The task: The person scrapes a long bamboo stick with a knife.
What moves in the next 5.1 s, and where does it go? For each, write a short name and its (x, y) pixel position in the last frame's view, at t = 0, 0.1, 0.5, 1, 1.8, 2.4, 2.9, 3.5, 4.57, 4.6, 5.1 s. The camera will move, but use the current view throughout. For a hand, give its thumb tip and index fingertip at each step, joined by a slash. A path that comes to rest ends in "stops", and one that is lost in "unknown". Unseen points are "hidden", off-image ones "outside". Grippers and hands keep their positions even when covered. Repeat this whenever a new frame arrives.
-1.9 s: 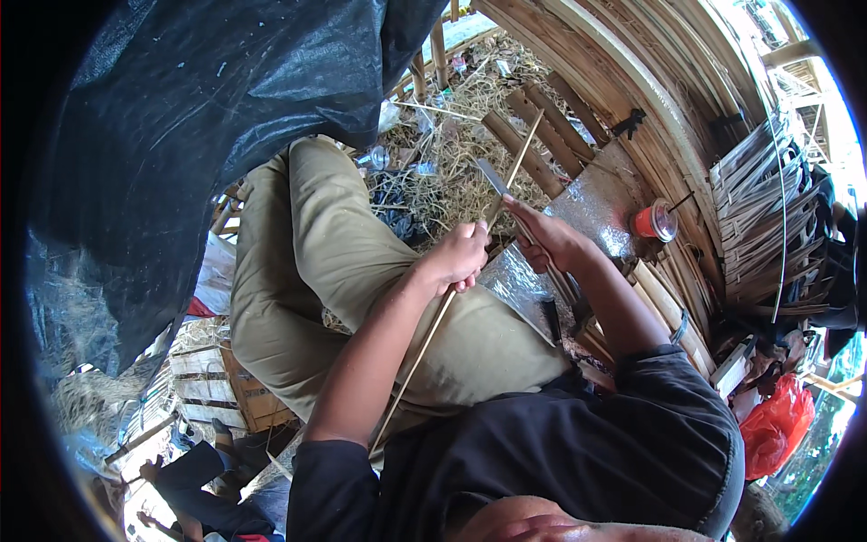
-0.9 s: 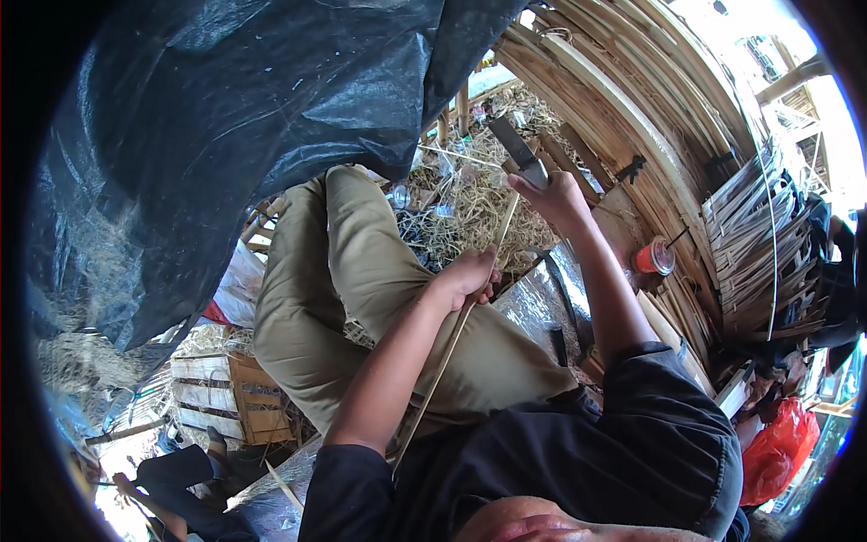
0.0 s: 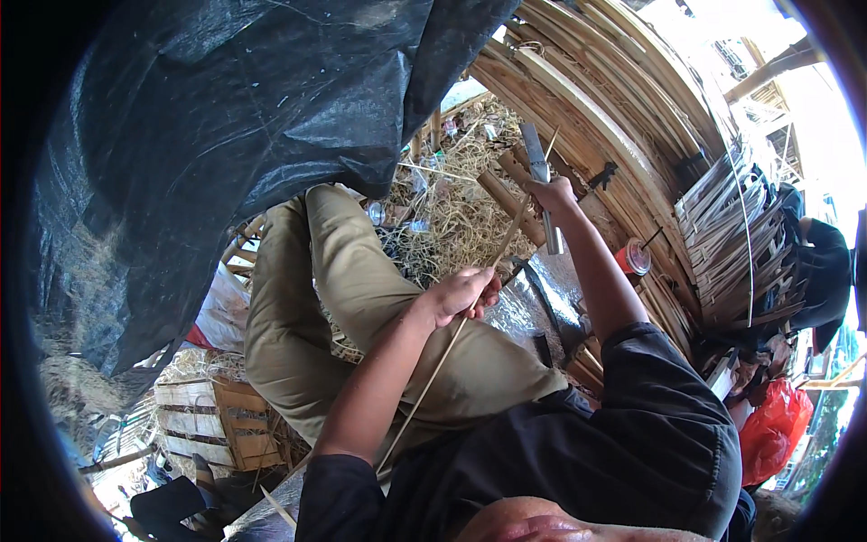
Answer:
long thin bamboo stick: (477, 299) (483, 295) (472, 281) (472, 288) (463, 288) (462, 288) (458, 302) (464, 300) (477, 279) (476, 278) (464, 281)
broad-bladed metal knife: (543, 183) (551, 182) (551, 179) (545, 197) (522, 200) (514, 214) (525, 237) (525, 239) (528, 204) (527, 201) (518, 199)
left hand: (494, 268)/(497, 288) (497, 266)/(499, 287) (485, 249)/(484, 273) (488, 256)/(484, 276) (476, 257)/(474, 278) (477, 260)/(475, 281) (476, 265)/(474, 286) (478, 273)/(476, 292) (485, 262)/(485, 282) (484, 262)/(484, 282) (472, 256)/(474, 279)
right hand: (526, 185)/(535, 195) (531, 181)/(539, 194) (541, 172)/(544, 190) (529, 194)/(542, 224) (514, 203)/(527, 224) (514, 199)/(526, 229) (512, 214)/(522, 254) (513, 218)/(527, 258) (528, 183)/(526, 217) (529, 181)/(527, 216) (523, 193)/(527, 212)

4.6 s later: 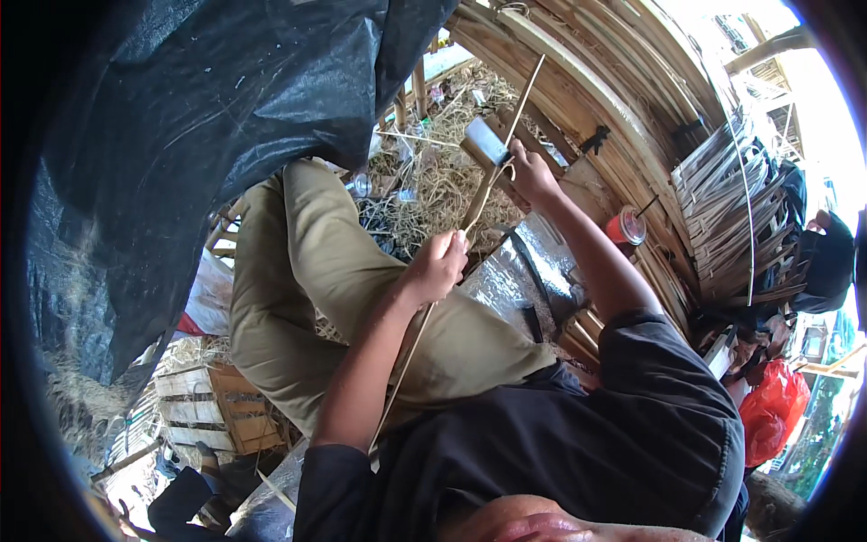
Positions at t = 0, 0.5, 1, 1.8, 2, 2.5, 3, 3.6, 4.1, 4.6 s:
long thin bamboo stick: (455, 249) (442, 254) (444, 249) (448, 263) (454, 264) (421, 258) (404, 248) (395, 257) (394, 249) (399, 258)
broad-bladed metal knife: (509, 167) (500, 165) (493, 183) (502, 203) (509, 205) (551, 218) (543, 217) stops
left hand: (462, 232)/(464, 254) (449, 227)/(452, 251) (449, 228)/(451, 252) (465, 238)/(464, 259) (468, 242)/(465, 263) (431, 215)/(437, 236) (408, 212)/(415, 231) (396, 205)/(403, 226) stops
right hand: (512, 145)/(511, 181) (506, 158)/(512, 177) (497, 160)/(503, 191) (500, 171)/(512, 221) (505, 175)/(522, 223) (540, 217)/(547, 215) (480, 244)/(493, 204) (431, 333)/(435, 336) (448, 261)/(407, 295) (410, 243)/(409, 203)

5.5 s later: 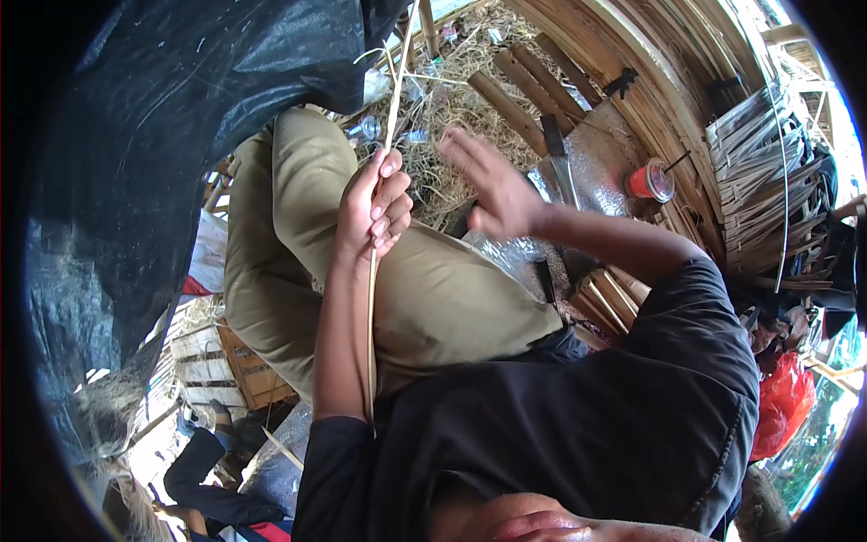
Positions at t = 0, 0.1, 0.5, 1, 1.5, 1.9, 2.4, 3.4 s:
long thin bamboo stick: (377, 203) (375, 206) (383, 189) (396, 190) (403, 184) (405, 183) (401, 183) (415, 152)
left hand: (382, 148)/(391, 171) (378, 151)/(386, 175) (376, 153)/(384, 180) (400, 150)/(410, 172) (408, 150)/(417, 172) (412, 152)/(419, 174) (406, 150)/(415, 172) (440, 65)/(458, 93)
right hand: (476, 248)/(441, 180) (481, 312)/(423, 275) (388, 212)/(362, 207) (406, 110)/(419, 74) (403, 116)/(421, 81) (405, 124)/(417, 92) (405, 125)/(415, 93) (463, 104)/(449, 95)

